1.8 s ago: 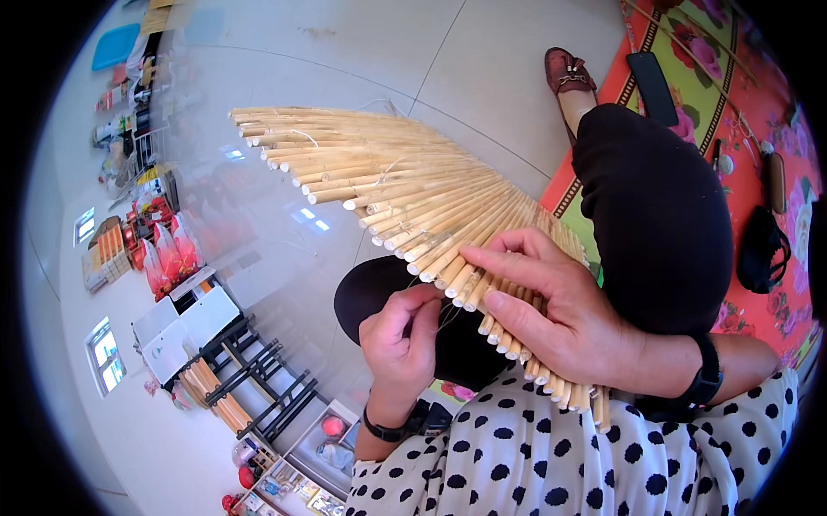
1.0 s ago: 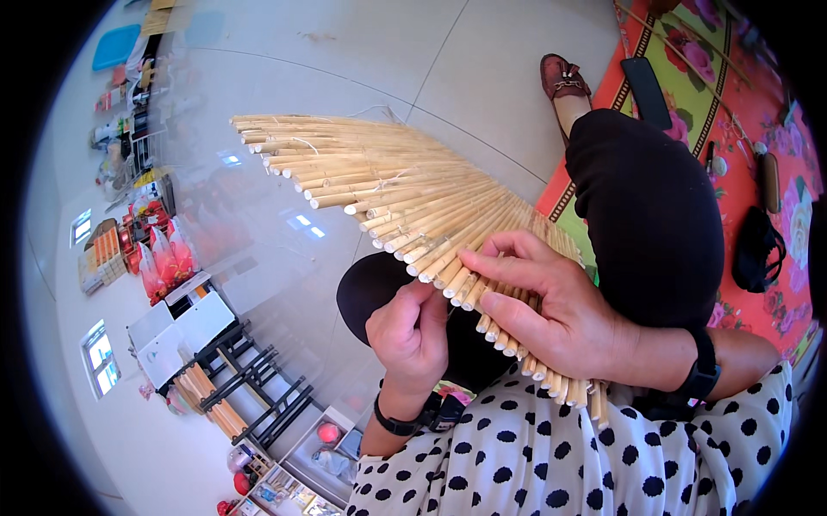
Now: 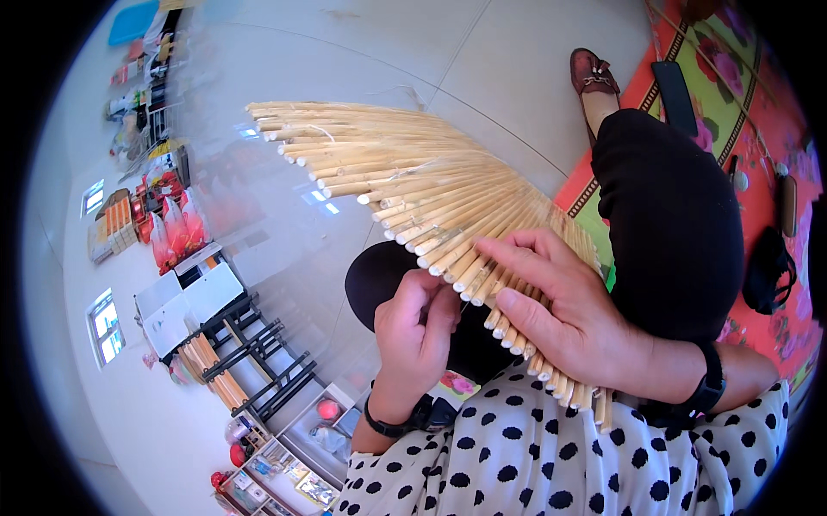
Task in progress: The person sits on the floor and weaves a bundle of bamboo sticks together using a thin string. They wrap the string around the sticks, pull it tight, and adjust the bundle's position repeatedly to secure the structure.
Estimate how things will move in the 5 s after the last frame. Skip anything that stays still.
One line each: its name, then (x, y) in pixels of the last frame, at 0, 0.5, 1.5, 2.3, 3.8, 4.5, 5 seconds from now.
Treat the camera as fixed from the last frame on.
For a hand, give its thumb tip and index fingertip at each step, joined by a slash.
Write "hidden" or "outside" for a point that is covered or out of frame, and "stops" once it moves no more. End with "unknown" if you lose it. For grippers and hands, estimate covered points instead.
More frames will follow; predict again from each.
bamboo stick mat: (459, 200) (442, 215) (270, 355) (445, 224) (444, 203) stops
thin white string: (460, 307) (433, 315) hidden hidden (442, 286) (448, 284) (451, 290)
left hand: (447, 286)/(448, 278) (400, 212)/(364, 171) (356, 444)/(225, 391) (401, 183)/(365, 153) (427, 262)/(429, 260) (432, 254)/(430, 250) (432, 244)/(420, 241)
right hand: (507, 298)/(489, 247) (468, 335)/(477, 245) (490, 432)/(409, 394) (480, 292)/(467, 224) (471, 323)/(463, 230) (474, 321)/(466, 228) (471, 317)/(469, 223)

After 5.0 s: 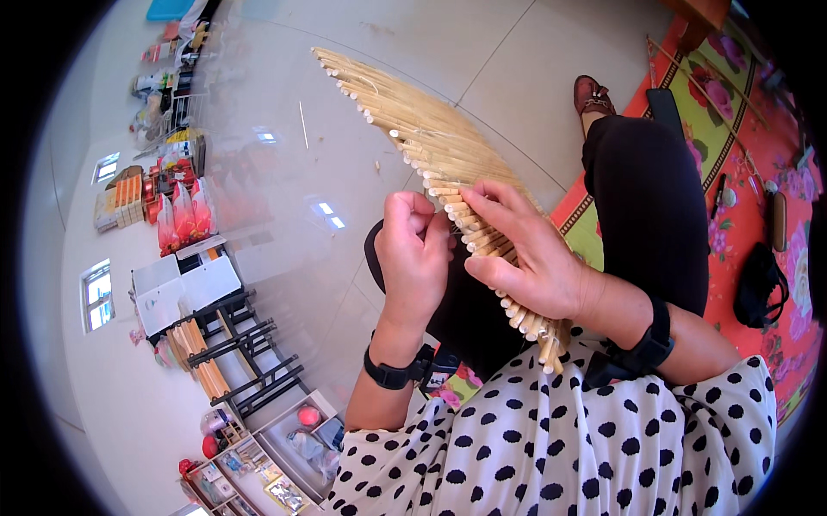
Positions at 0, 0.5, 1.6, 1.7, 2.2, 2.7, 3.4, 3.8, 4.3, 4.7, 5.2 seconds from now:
bamboo stick mat: (455, 170) (459, 170) (450, 175) (447, 172) (394, 175) (381, 54) (452, 31) (506, 58) (518, 58) (531, 54) (541, 44)
thin white string: (454, 241) hidden (370, 323) (370, 323) (370, 323) (370, 323) hidden hidden hidden hidden hidden
left hand: (439, 214)/(430, 209) (436, 213)/(428, 201) (389, 146)/(417, 117) (387, 151)/(407, 129) (299, 199)/(291, 201) (346, 123)/(323, 133) (458, 137)/(442, 156) (543, 197)/(514, 190) (632, 233)/(594, 187) (653, 240)/(620, 191) (660, 250)/(624, 188)
right hand: (469, 269)/(473, 196) (469, 263)/(466, 190) (468, 248)/(476, 199) (469, 249)/(475, 208) (533, 255)/(528, 213) (462, 180)/(454, 171) (455, 114)/(461, 73) (493, 132)/(519, 64) (569, 108)/(594, 60) (600, 71)/(626, 61) (619, 52)/(644, 65)

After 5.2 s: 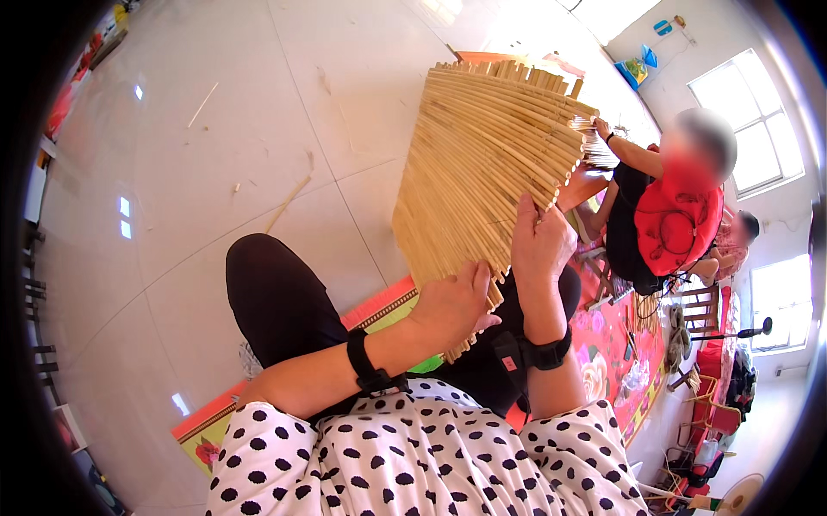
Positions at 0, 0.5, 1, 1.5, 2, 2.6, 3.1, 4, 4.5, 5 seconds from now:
bamboo stick mat: (481, 174) (443, 182) (437, 194) (437, 192) (410, 205) (402, 201) (398, 205) (394, 212) (407, 213) (386, 220)
thin white string: hidden hidden hidden hidden (374, 305) (441, 271) (429, 279) (283, 318) (317, 276) (330, 376)
left hand: (491, 318)/(480, 272) (466, 339)/(455, 298) (450, 262)/(437, 259) (446, 290)/(437, 283) (309, 333)/(292, 336) (430, 277)/(428, 258) (422, 280)/(417, 281) (378, 296)/(363, 254) (289, 273)/(292, 274) (357, 312)/(355, 285)
right hand: (524, 197)/(528, 208) (503, 229)/(506, 227) (488, 245)/(489, 238) (469, 259)/(472, 252) (470, 244)/(475, 237) (461, 252)/(468, 245) (448, 279)/(462, 247) (424, 295)/(443, 256) (420, 296)/(455, 248) (398, 324)/(434, 256)

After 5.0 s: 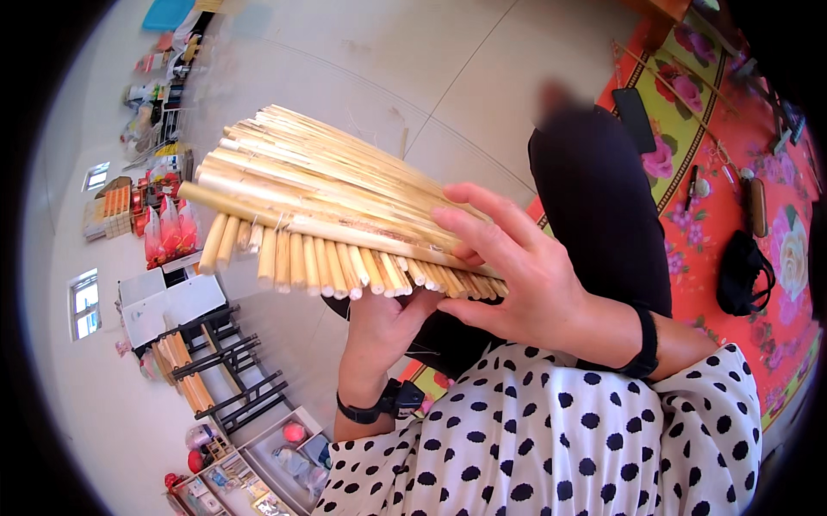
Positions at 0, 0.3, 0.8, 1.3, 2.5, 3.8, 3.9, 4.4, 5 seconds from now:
bamboo stick mat: (362, 206) (351, 213) (362, 213) (355, 200) (329, 223) (338, 275) (324, 272) (341, 155) (368, 155)
thin white string: (420, 352) (424, 352) (421, 347) (356, 295) (422, 360) (422, 360) (422, 360) (422, 360) (419, 352)
left hand: (431, 281)/(425, 251) (424, 312)/(423, 280) (398, 334)/(399, 328) (371, 275)/(404, 299) (395, 279)/(379, 259) (400, 368)/(368, 340) (389, 363)/(366, 336) (386, 214)/(379, 208) (410, 198)/(395, 189)
right hand: (455, 295)/(439, 212) (455, 310)/(425, 230) (460, 310)/(429, 240) (445, 286)/(440, 219) (429, 289)/(426, 243) (478, 383)/(415, 323) (472, 375)/(411, 317) (413, 234)/(405, 188) (433, 205)/(429, 173)

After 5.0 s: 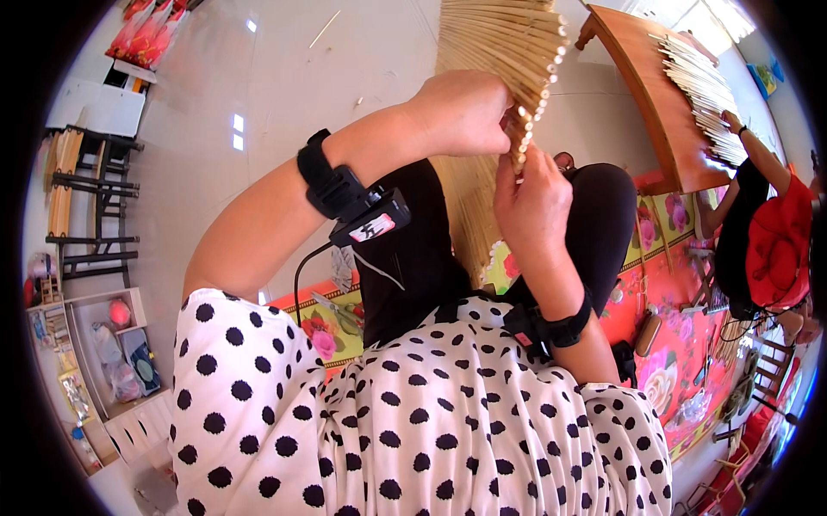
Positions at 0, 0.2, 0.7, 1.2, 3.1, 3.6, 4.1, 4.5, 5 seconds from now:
bamboo stick mat: (498, 90) (491, 120) (505, 121) (503, 107) (498, 116) (492, 120) (476, 123) (496, 105) (489, 94)
thin white string: (381, 271) (378, 267) (378, 267) (350, 160) hidden hidden (270, 111) (397, 190) (393, 185)
left hand: (500, 141)/(486, 126) (476, 122)/(484, 105) (307, 208)/(293, 184) (398, 277)/(377, 274) unknown
right hand: (505, 159)/(520, 138) (507, 154)/(524, 136) (526, 160)/(543, 151) (510, 180)/(541, 144) (553, 148)/(558, 129) (558, 145)/(568, 137) (537, 144)/(560, 138) (551, 159)/(570, 132) (545, 168)/(563, 126)

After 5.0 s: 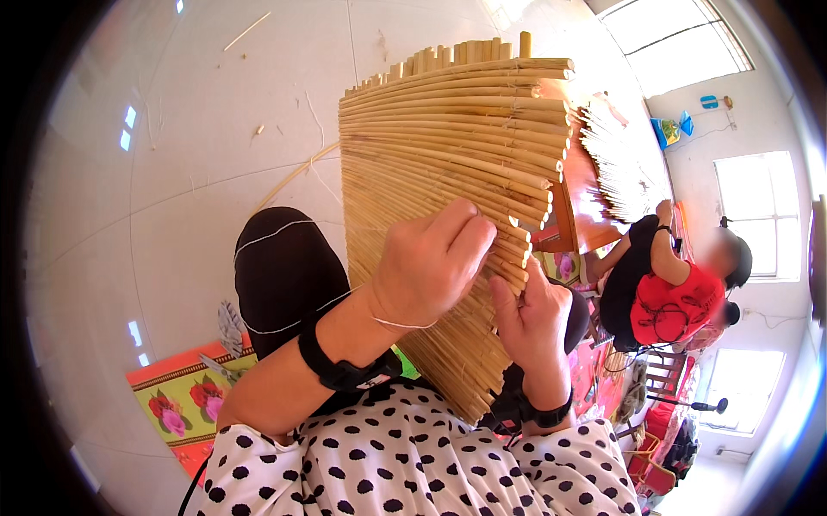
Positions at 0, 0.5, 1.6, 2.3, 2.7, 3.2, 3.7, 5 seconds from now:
bamboo stick mat: (439, 187) (436, 191) (445, 195) (450, 196) (449, 207) (438, 199) (417, 189) (427, 194)
thin white string: (329, 303) (351, 295) (272, 326) (276, 233) (300, 314) (303, 315) (269, 236) (270, 236)
left hand: (479, 234)/(477, 235) (476, 229)/(464, 224) (483, 232)/(473, 230) (451, 205)/(443, 200) (445, 270)/(448, 261) (444, 271)/(447, 264) (414, 258)/(422, 247) (427, 276)/(445, 254)
right hand: (490, 282)/(514, 239) (492, 278)/(513, 243) (501, 273)/(524, 245) (494, 282)/(514, 245) (497, 282)/(508, 250) (499, 276)/(501, 260) (493, 256)/(505, 275) (504, 256)/(508, 272)

